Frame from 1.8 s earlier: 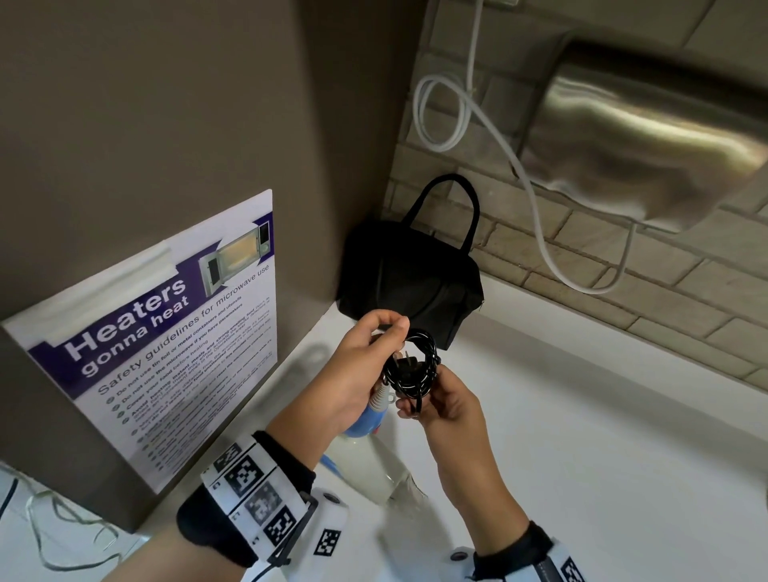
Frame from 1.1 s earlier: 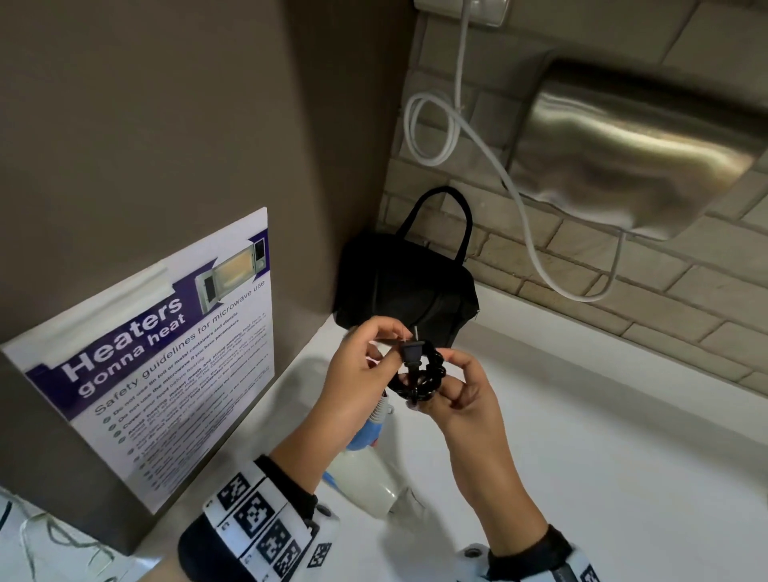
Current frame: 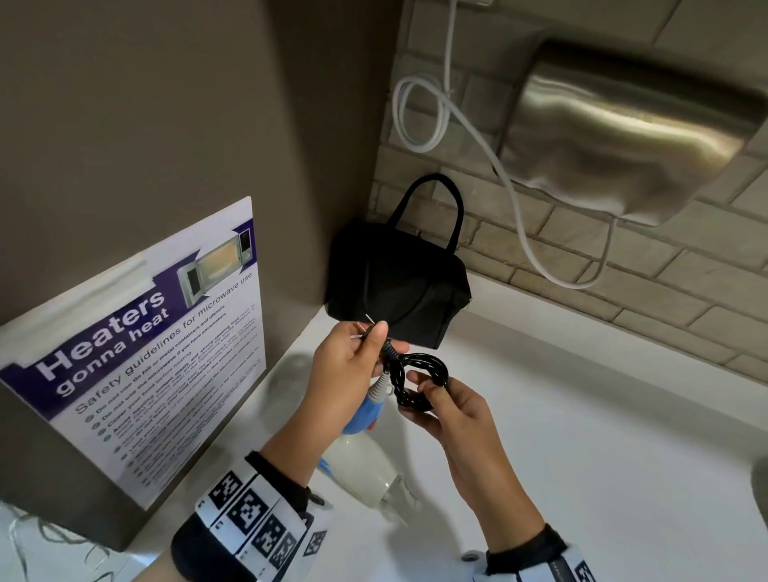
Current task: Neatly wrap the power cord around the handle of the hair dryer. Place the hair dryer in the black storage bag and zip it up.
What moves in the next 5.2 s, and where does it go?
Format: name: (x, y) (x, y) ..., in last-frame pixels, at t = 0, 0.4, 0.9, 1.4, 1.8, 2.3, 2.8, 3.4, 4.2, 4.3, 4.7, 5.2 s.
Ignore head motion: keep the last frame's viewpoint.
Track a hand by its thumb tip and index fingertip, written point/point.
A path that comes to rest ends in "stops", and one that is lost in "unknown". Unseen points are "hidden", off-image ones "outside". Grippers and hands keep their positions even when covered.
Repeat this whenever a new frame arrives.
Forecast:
white and blue hair dryer: (360, 456) (356, 462) (350, 463) (354, 478) (380, 538) (428, 556) (417, 559) stops
coiled black power cord: (415, 377) (412, 375) (422, 373) (446, 397) (443, 435) (448, 441) (448, 448) stops
black zippered bag with handles: (397, 281) (397, 281) (397, 281) (397, 281) (397, 281) (397, 281) (397, 281) (394, 283) (359, 350) (353, 376) (315, 440) (324, 439)
left hand: (382, 322)/(384, 333) (394, 334)/(396, 330) (386, 352)/(398, 350) (398, 411)/(396, 402) (415, 443)/(393, 439) (435, 456)/(412, 458) (399, 448)/(388, 449) (354, 466)/(356, 463) (335, 382)/(348, 377) (336, 364)/(348, 356) (319, 381)/(310, 367) (298, 396)/(281, 367)
right hand: (426, 383)/(409, 377) (394, 384)/(408, 344) (392, 389)/(411, 353) (447, 380)/(440, 377) (443, 422)/(449, 427) (471, 437)/(470, 440) (474, 453)/(466, 453) (390, 300)/(406, 266) (401, 340)/(392, 328) (395, 359)/(382, 349) (354, 418)/(355, 410) (401, 357)/(389, 371)

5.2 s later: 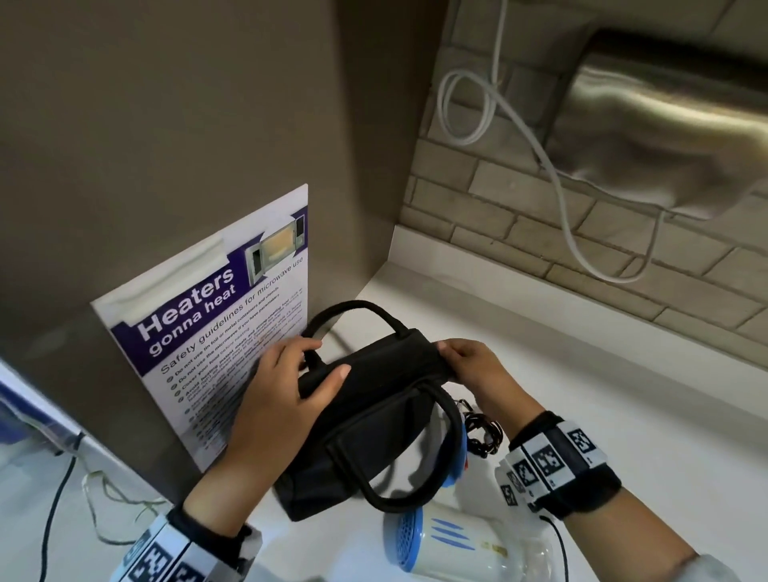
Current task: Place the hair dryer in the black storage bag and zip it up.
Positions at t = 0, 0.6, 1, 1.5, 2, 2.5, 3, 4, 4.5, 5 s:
white and blue hair dryer: (456, 534) (456, 534) (456, 534) (456, 534) (456, 534) (456, 534) (456, 534) (518, 539) (590, 435) (485, 341)
coiled black power cord: (481, 433) (481, 433) (481, 433) (481, 433) (481, 433) (481, 433) (481, 433) (539, 422) (538, 366) (537, 296)
black zippered bag with handles: (364, 418) (367, 412) (373, 407) (373, 393) (391, 387) (383, 386) (407, 401) (442, 392) (442, 392) (376, 415)
left hand: (344, 373)/(328, 346) (339, 387)/(334, 381) (335, 372)/(337, 353) (335, 352)/(346, 327) (346, 333)/(356, 314) (333, 333)/(346, 322) (360, 356)/(362, 349) outside/(547, 502) (580, 504)/(621, 387) (387, 323)/(385, 305)
right hand: (437, 345)/(425, 357) (453, 339)/(435, 331) (429, 345)/(411, 334) (413, 349)/(396, 329) (352, 399)/(346, 391) (332, 471)/(316, 487) (514, 432)/(497, 418) (541, 423)/(528, 412) unknown

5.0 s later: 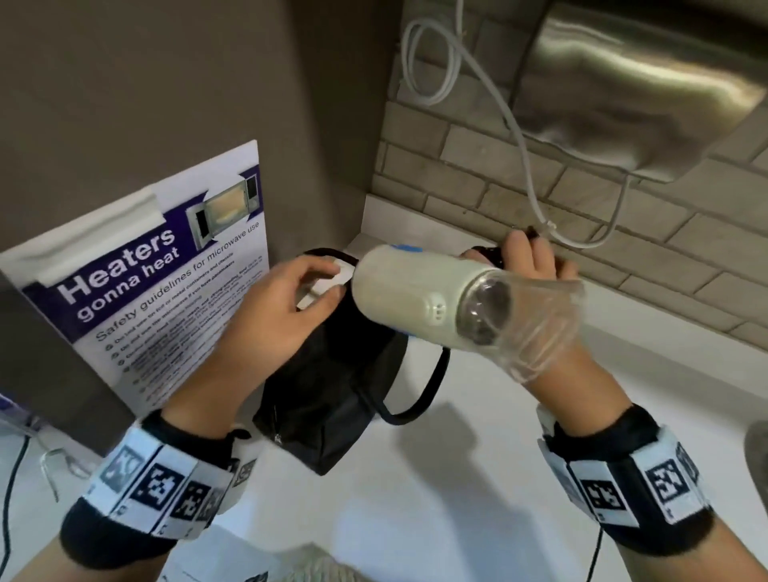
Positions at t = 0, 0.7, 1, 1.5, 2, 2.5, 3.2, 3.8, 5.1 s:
white and blue hair dryer: (438, 300) (328, 396) (312, 407) (340, 390) (317, 384) (315, 371) (306, 357) (308, 342) hidden
coiled black power cord: (492, 254) (409, 287) (401, 296) (403, 308) hidden hidden hidden hidden hidden
black zippered bag with handles: (330, 378) (334, 369) (339, 372) (353, 366) (341, 365) (332, 367) (332, 367) (339, 352) (352, 351)
left hand: (344, 287)/(342, 269) (321, 302)/(313, 315) (314, 302)/(311, 311) (327, 302)/(328, 311) (319, 303)/(317, 304) (281, 374)/(303, 324) (295, 312)/(288, 312) (288, 347)/(267, 368) (300, 354)/(288, 373)
right hand: (470, 300)/(481, 274) (370, 341)/(342, 348) (374, 355)/(345, 359) (377, 364)/(358, 360) (351, 368)/(334, 364) (352, 365)/(372, 372) (359, 353)/(371, 357) (394, 307)/(383, 317) (319, 357)/(316, 344)

